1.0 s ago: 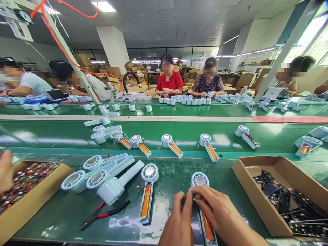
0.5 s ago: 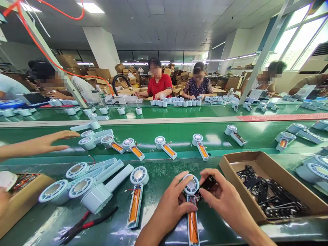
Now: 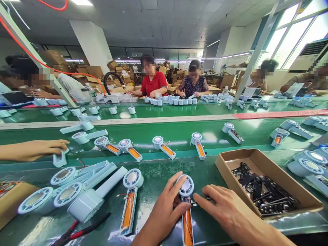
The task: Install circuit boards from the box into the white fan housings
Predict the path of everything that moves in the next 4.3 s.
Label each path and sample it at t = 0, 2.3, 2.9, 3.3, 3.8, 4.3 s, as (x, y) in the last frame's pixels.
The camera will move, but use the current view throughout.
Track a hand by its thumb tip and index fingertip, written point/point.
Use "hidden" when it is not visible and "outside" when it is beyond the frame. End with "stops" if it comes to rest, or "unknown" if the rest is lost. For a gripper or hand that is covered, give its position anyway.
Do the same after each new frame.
pale fan housing: (187, 205) (184, 198) (186, 194) (185, 195) (184, 196) (186, 193)
black circuit board: (201, 200) (196, 210) (192, 199) (193, 201) (194, 204) (193, 199)
left hand: (189, 204)/(187, 178) (177, 202)/(190, 204) (176, 193)/(185, 182) (175, 196)/(184, 189) unknown
right hand: (206, 208)/(198, 202) (202, 215)/(195, 201) (203, 205)/(195, 194) (199, 210)/(194, 194) (201, 213)/(195, 197) (201, 207)/(194, 195)

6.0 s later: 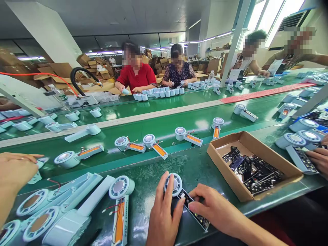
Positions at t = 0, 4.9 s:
pale fan housing: (182, 197) (197, 126)
black circuit board: (193, 208) (200, 130)
left hand: (176, 197)/(173, 177) (171, 207)/(169, 205)
right hand: (192, 202)/(191, 204) (196, 203)/(190, 190)

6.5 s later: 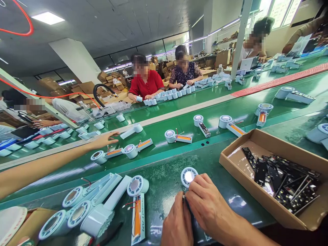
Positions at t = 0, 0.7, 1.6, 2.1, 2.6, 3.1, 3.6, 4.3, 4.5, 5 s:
pale fan housing: (194, 193) (194, 199) (195, 198) (194, 200) (195, 201) (195, 199) (194, 202) (195, 200) (194, 200) (193, 196)
black circuit board: (184, 200) (180, 203) (182, 202) (179, 204) (182, 204) (183, 205) (182, 206) (184, 205) (182, 205) (183, 200)
right hand: (189, 197)/(193, 210) (202, 209)/(195, 207) (190, 198)/(187, 203) (191, 199)/(187, 205) (190, 197)/(190, 205) (189, 198)/(188, 207) (202, 209)/(198, 191) (196, 191)/(189, 185) (193, 194)/(187, 194) (193, 198)/(184, 199)

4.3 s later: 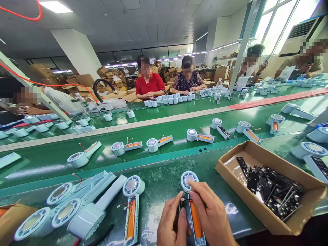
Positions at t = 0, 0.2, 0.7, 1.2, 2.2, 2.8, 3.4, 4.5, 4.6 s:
pale fan housing: (193, 203) (192, 202) (191, 199) (190, 197) (193, 203) (193, 204) (196, 201) (195, 198) (196, 198)
black circuit board: (181, 208) (180, 207) (180, 203) (183, 204) (211, 187) (202, 200) (207, 200) (200, 202) (199, 201)
left hand: (182, 208)/(183, 194) (180, 208)/(180, 193) (179, 211)/(179, 192) (181, 214)/(181, 192) (192, 198)/(193, 177) (192, 197)/(192, 177) (193, 196)/(188, 169) (191, 199)/(185, 173) (191, 201)/(184, 173)
right hand: (195, 194)/(188, 188) (191, 196)/(186, 197) (191, 201)/(182, 201) (190, 202)/(182, 208) (202, 192)/(209, 191) (214, 210)/(202, 193) (208, 203)/(205, 204) (205, 211)/(199, 195) (204, 212)/(199, 196)

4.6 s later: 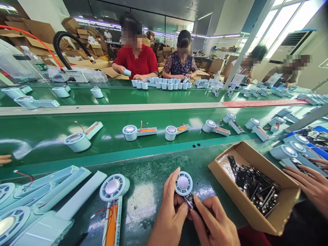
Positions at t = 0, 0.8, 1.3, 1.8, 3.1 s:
pale fan housing: (188, 200) (190, 198) (190, 198) (189, 204) (199, 190)
black circuit board: (192, 202) (194, 203) (195, 211) (196, 217) (202, 199)
left hand: (182, 202)/(176, 172) (187, 196)/(181, 171) (187, 197)/(181, 171) (185, 198)/(178, 171) (193, 152)/(186, 142)
right hand: (195, 213)/(192, 198) (201, 212)/(194, 196) (197, 233)/(192, 211) (190, 210)/(187, 205) (207, 204)/(193, 198)

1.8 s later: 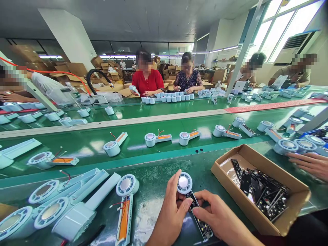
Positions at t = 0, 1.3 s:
pale fan housing: (192, 203) (200, 189)
black circuit board: (198, 215) (202, 197)
left hand: (187, 197)/(180, 172) (192, 153)/(188, 146)
right hand: (192, 208)/(190, 204) (206, 199)/(196, 197)

